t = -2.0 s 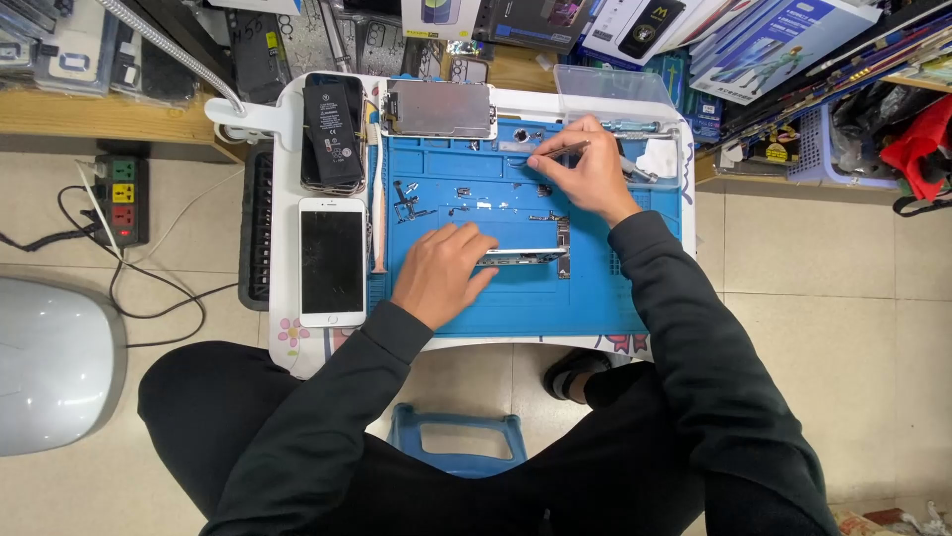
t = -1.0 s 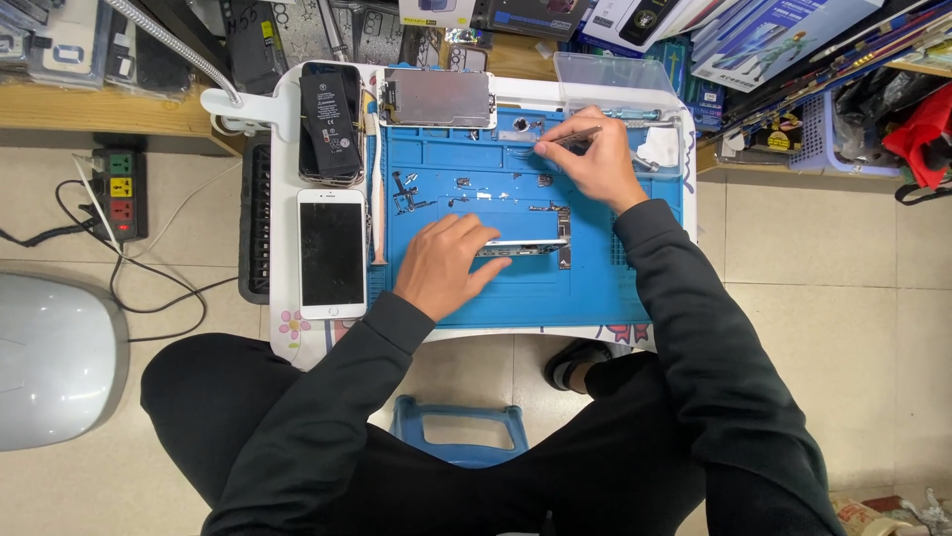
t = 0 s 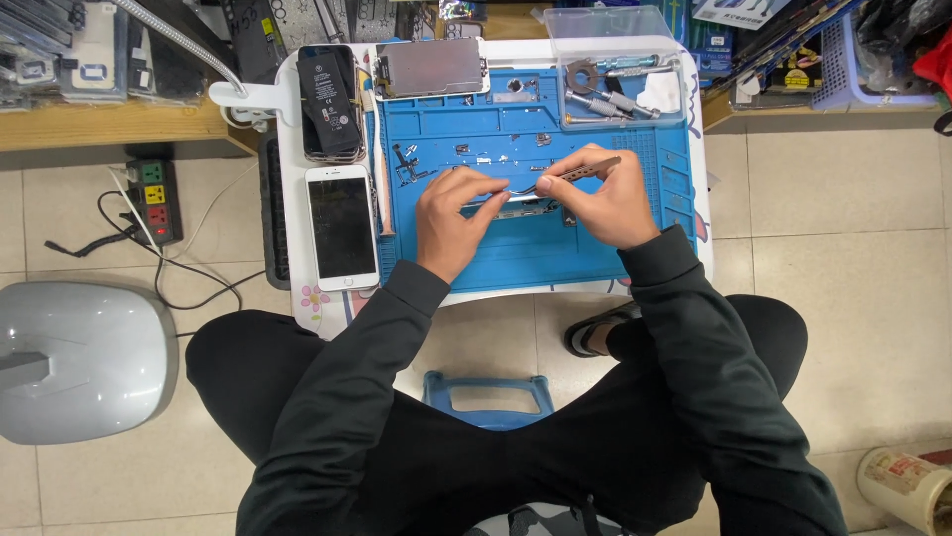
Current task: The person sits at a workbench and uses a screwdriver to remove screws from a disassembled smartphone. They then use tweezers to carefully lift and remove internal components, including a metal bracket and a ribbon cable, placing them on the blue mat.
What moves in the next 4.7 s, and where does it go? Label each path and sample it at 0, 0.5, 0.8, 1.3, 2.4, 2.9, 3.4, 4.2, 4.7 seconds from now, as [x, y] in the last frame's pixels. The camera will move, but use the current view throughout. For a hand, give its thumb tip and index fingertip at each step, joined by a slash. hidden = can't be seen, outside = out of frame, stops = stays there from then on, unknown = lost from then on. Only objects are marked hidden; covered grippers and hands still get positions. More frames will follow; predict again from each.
curved metal tweezers: [573, 174] [572, 176] [576, 179] [573, 216] [570, 219] [567, 219] [578, 196] [540, 228] [535, 229]
left hand: [503, 192]/[509, 182] [503, 195]/[510, 188] [503, 190]/[508, 183] [502, 190]/[508, 181] [502, 191]/[509, 184] [501, 189]/[509, 181] [502, 189]/[506, 180] [485, 220]/[484, 202] [485, 216]/[481, 205]
right hand: [540, 180]/[540, 180] [537, 182]/[536, 180] [553, 181]/[549, 170] [531, 197]/[524, 202] [528, 201]/[519, 204] [528, 201]/[519, 204] [545, 189]/[542, 191] [519, 223]/[517, 222] [515, 222]/[515, 222]

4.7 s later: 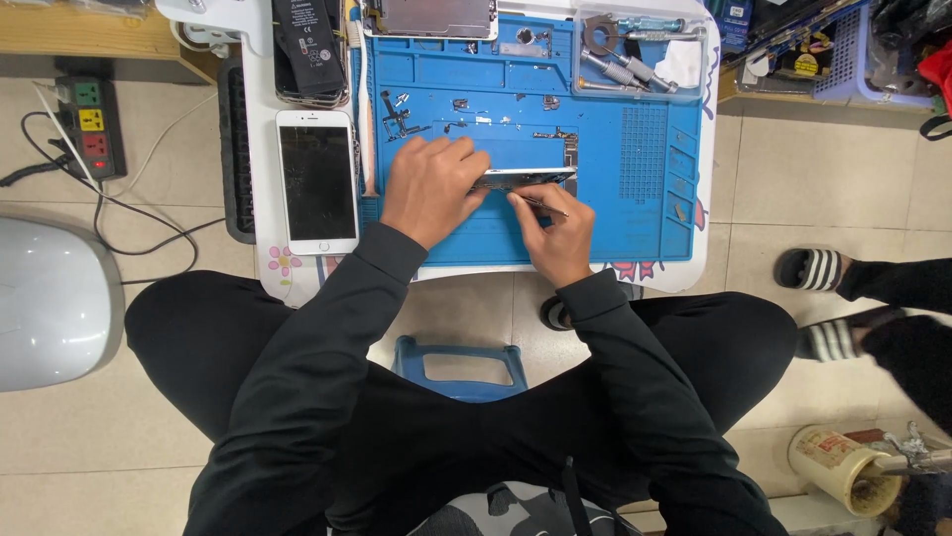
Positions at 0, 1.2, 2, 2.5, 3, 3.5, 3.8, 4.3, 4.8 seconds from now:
curved metal tweezers: [537, 204] [538, 207] [686, 156] [647, 209] [626, 197] stops
silver precision screwdriver: [644, 73] [644, 73] [644, 73] [644, 73] [644, 73] [661, 58] [672, 110] [553, 173] [528, 172]
right hand: [514, 195]/[515, 194] [516, 197]/[515, 193] [673, 167]/[670, 143] [630, 208]/[632, 188] [662, 129]/[655, 122] [671, 63]/[676, 59] [695, 92]/[686, 101] [536, 167]/[543, 174] [516, 169]/[519, 172]

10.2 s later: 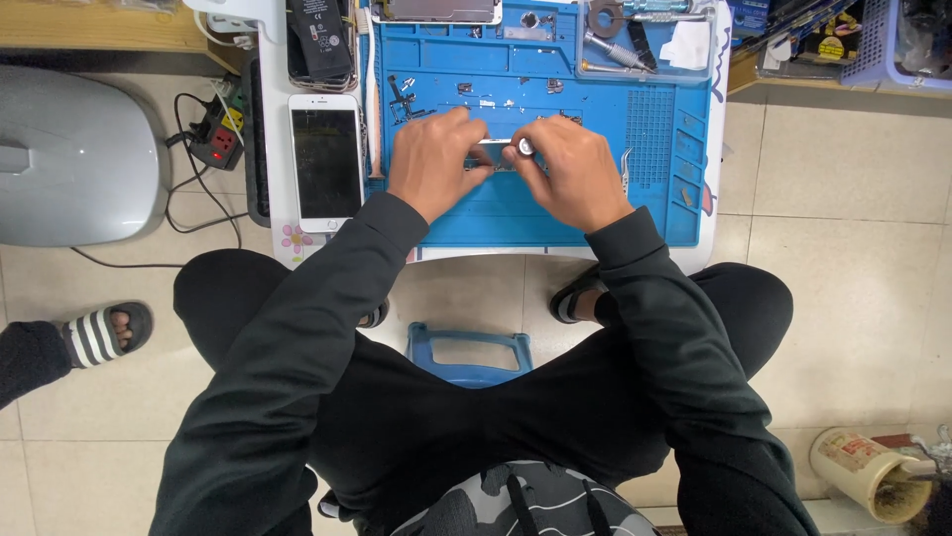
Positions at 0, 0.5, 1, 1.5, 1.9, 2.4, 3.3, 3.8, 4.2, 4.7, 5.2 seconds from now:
silver precision screwdriver: [524, 147] [524, 146] [525, 147] [524, 147] [523, 148] hidden hidden hidden hidden [582, 153] [505, 189]
right hand: [516, 147]/[517, 152] [514, 146]/[516, 149] [514, 144]/[516, 148] [512, 145]/[515, 148] [511, 145]/[514, 148] [499, 141]/[486, 134] [498, 131]/[496, 128] [504, 127]/[490, 126] [495, 126]/[491, 126] [607, 124]/[585, 142] [498, 172]/[497, 173]

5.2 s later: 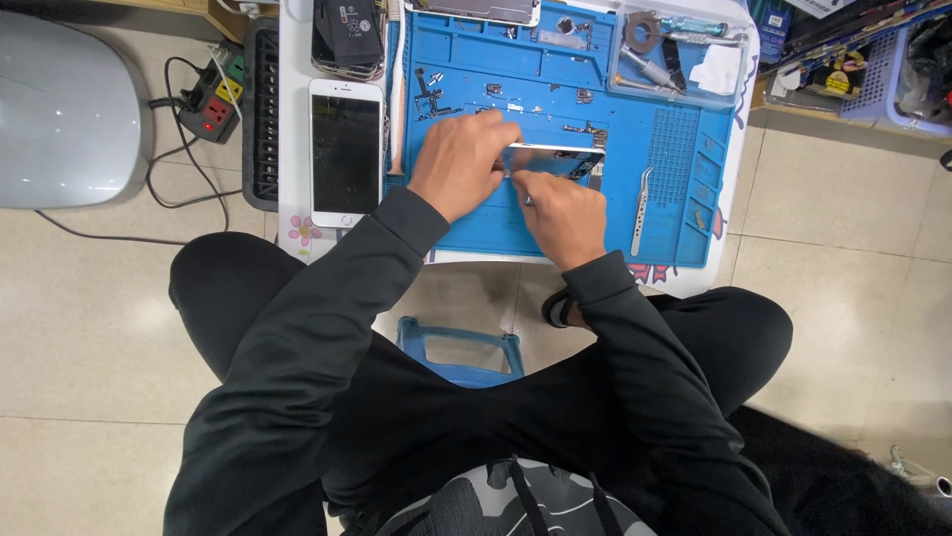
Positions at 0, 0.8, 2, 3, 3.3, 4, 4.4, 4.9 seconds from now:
silver precision screwdriver: [528, 198] [526, 192] [525, 190] [519, 199] [520, 201] [535, 212] [528, 210] [566, 199]
right hand: [522, 180]/[521, 181] [527, 182]/[523, 180] [528, 183]/[521, 176] [525, 193]/[517, 177] [523, 193]/[517, 177] [539, 201]/[530, 189] [533, 201]/[521, 183] [552, 172]/[546, 153]

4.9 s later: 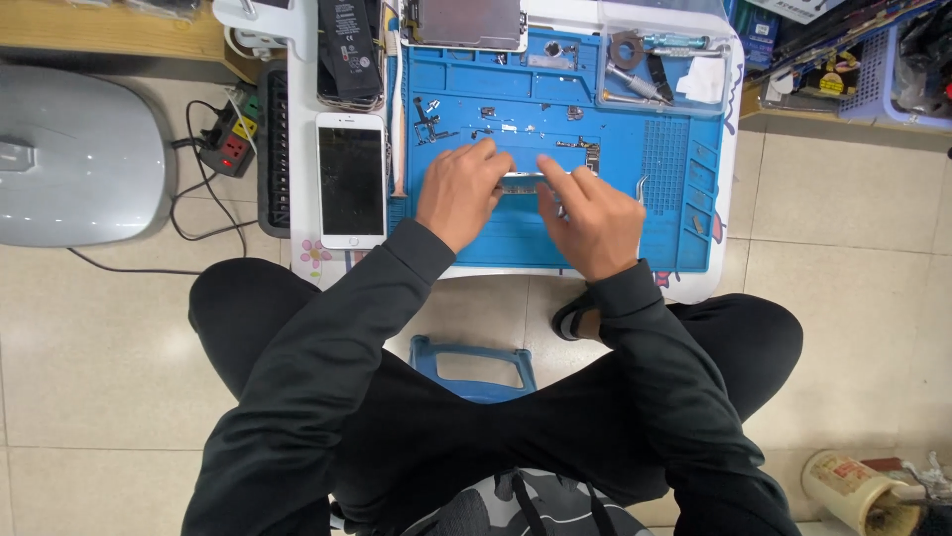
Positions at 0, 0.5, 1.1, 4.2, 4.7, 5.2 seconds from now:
opened silver phone housing: [524, 182] [526, 182] [425, 167] hidden [557, 219] hidden
silver precision screwdriver: [562, 210] [575, 191] [506, 182] hidden hidden hidden
grey pedestal fan: [71, 158] [71, 158] [71, 158] [5, 223] [15, 221] [24, 219]
left hand: [498, 183]/[502, 175] [504, 187]/[508, 156] outside outside unknown
right hand: [547, 185]/[540, 167] [565, 180]/[560, 168] [462, 166]/[465, 163] unknown

